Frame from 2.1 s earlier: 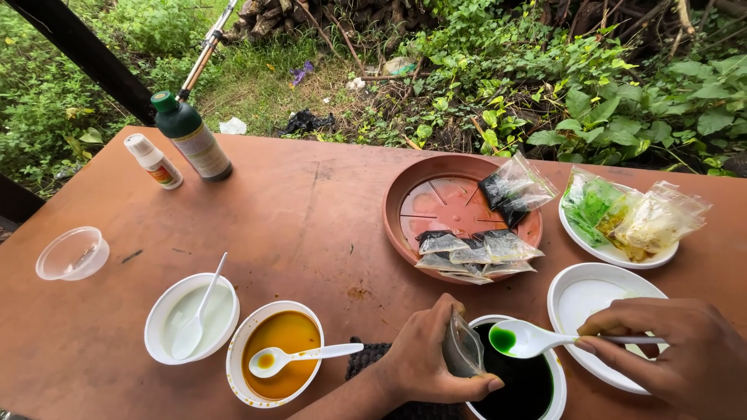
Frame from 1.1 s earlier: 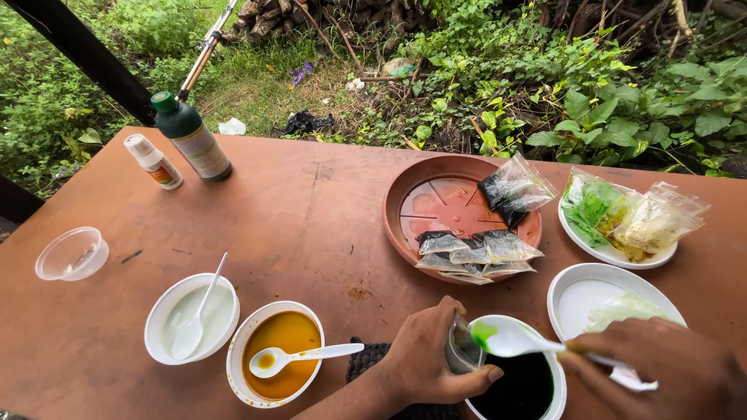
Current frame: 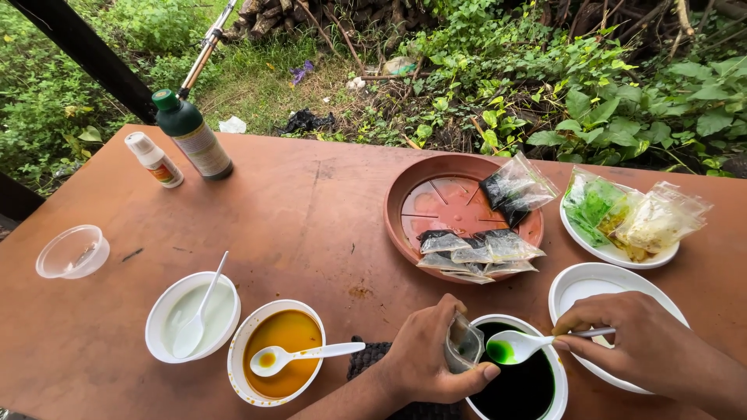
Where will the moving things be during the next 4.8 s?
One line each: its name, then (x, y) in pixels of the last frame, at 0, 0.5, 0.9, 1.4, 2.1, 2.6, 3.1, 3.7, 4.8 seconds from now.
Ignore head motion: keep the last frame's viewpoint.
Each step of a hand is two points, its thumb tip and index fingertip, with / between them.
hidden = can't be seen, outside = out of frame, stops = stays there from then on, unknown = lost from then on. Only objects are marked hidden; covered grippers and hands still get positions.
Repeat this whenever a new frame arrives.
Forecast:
white plastic spoon with green-stained tip: (537, 343) (553, 342) (535, 348) (552, 336) (531, 346) (537, 344) (555, 346) (520, 357) (526, 352)
small open clear plastic bag: (463, 345) (469, 350) (472, 356) (467, 348) (464, 344) (465, 347) (470, 352) (472, 360) (463, 343)
left hand: (496, 367)/(460, 327) (500, 373)/(464, 332) (505, 377)/(470, 343) (497, 367)/(463, 330) (496, 364)/(461, 329) (495, 367)/(463, 330) (501, 374)/(466, 336) (504, 379)/(471, 339) (497, 365)/(461, 330)
right hand: (556, 344)/(556, 342) (588, 346)/(583, 340) (561, 361)/(563, 349) (582, 345)/(584, 340) (545, 347)/(546, 345) (552, 347)/(550, 346) (587, 346)/(584, 346) (544, 366)/(552, 363) (539, 352)/(541, 351)

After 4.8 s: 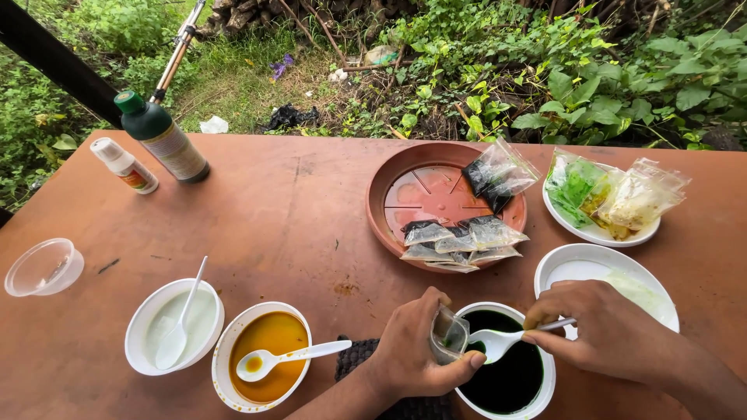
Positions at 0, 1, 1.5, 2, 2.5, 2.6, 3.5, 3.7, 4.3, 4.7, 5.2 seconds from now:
white plastic spoon with green-stained tip: (514, 338) (518, 350) (551, 330) (537, 332) (522, 333) (520, 339) (542, 329) (532, 337) (524, 340) (534, 327) (517, 343)
small open clear plastic bag: (448, 335) (462, 357) (434, 326) (423, 320) (443, 335) (444, 338) (455, 348) (458, 353) (457, 353) (428, 320) (436, 327)
left hand: (482, 354)/(446, 321) (493, 375)/(456, 336) (460, 348)/(438, 322) (452, 343)/(432, 317) (470, 359)/(445, 323) (470, 360)/(445, 325) (482, 372)/(454, 332) (487, 375)/(457, 334) (489, 376)/(457, 333) (458, 335)/(436, 314) (469, 347)/(440, 320)
right hand: (526, 337)/(528, 336) (539, 359)/(552, 348) (584, 340)/(586, 326) (554, 340)/(557, 326) (535, 339)/(539, 331) (531, 342)/(534, 335) (570, 332)/(571, 324) (556, 348)/(562, 335) (550, 348)/(554, 338) (548, 333)/(554, 323) (527, 345)/(531, 340)

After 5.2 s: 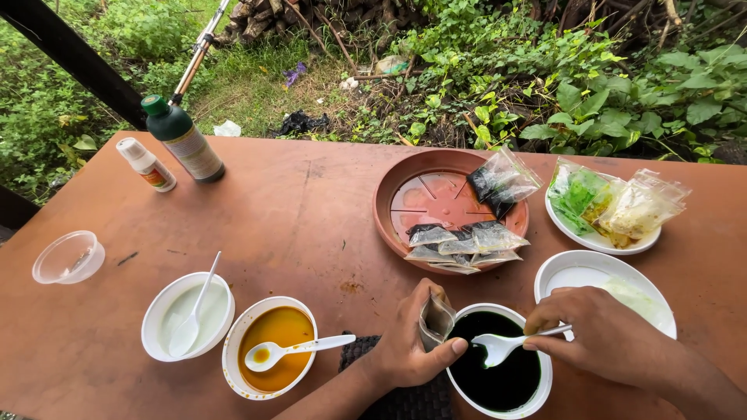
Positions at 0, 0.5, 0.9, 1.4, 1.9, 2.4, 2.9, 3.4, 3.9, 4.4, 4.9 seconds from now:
white plastic spoon with green-stained tip: (515, 343) (520, 336) (541, 325) (526, 337) (530, 320) (524, 337) (522, 334) (528, 336) (522, 334) (517, 338) (541, 324)
small open clear plastic bag: (435, 321) (438, 323) (448, 335) (462, 353) (453, 335) (451, 334) (453, 336) (451, 339) (447, 333) (447, 339) (454, 339)
left hand: (466, 339)/(440, 315) (469, 343)/(443, 317) (479, 356)/(448, 321) (494, 371)/(456, 337) (484, 353)/(451, 316) (482, 352)/(450, 312) (485, 355)/(452, 316) (481, 359)/(450, 319) (478, 352)/(448, 318) (480, 359)/(448, 327) (481, 358)/(450, 325)
right hand: (525, 345)/(528, 340) (532, 341)/(534, 334) (566, 330)/(567, 325) (552, 348)/(555, 336) (554, 332)/(561, 320) (537, 342)/(543, 332) (536, 341)/(544, 333) (542, 342)/(548, 332) (534, 341)/(540, 333) (527, 342)/(534, 337) (565, 327)/(569, 324)

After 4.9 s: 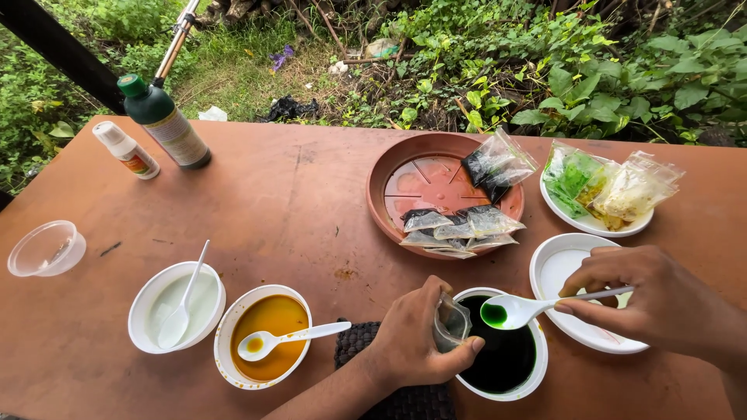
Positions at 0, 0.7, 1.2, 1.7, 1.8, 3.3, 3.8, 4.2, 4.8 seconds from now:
white plastic spoon with green-stained tip: (537, 307) (504, 333) (545, 318) (535, 327) (534, 328) hidden hidden hidden (528, 320)
small open clear plastic bag: (451, 323) (459, 338) (412, 293) (382, 300) (405, 284) hidden hidden hidden (427, 301)
left hand: (478, 342)/(446, 310) (488, 356)/(453, 319) (429, 315)/(423, 280) (392, 302)/(403, 251) (437, 290)/(424, 251) unknown
right hand: (561, 309)/(564, 306) (525, 342)/(547, 335) (568, 325)/(577, 315) (549, 327)/(564, 325) (546, 329)/(557, 324) unknown

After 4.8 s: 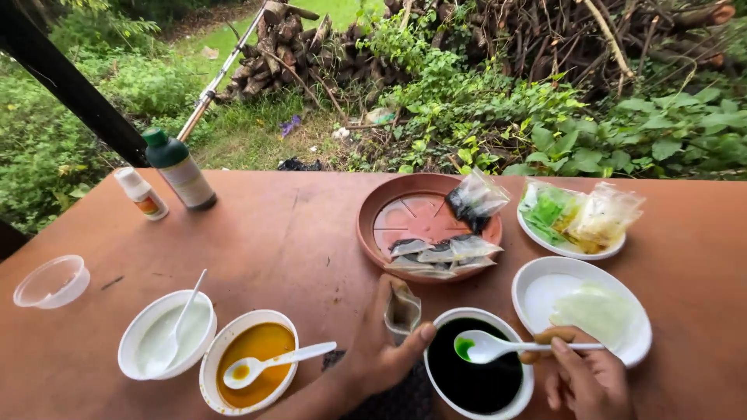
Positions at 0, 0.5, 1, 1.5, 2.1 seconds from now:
white plastic spoon with green-stained tip: (514, 346) (508, 354) (510, 360) stops
small open clear plastic bag: (402, 314) (410, 334) (417, 344) (422, 349) (421, 352)
left hand: (432, 325)/(409, 305) (440, 349)/(416, 321) (446, 365)/(420, 323) (451, 372)/(423, 334) (451, 374)/(423, 336)
right hand: (556, 341)/(538, 339) (555, 349)/(529, 347) (557, 353)/(529, 351) stops

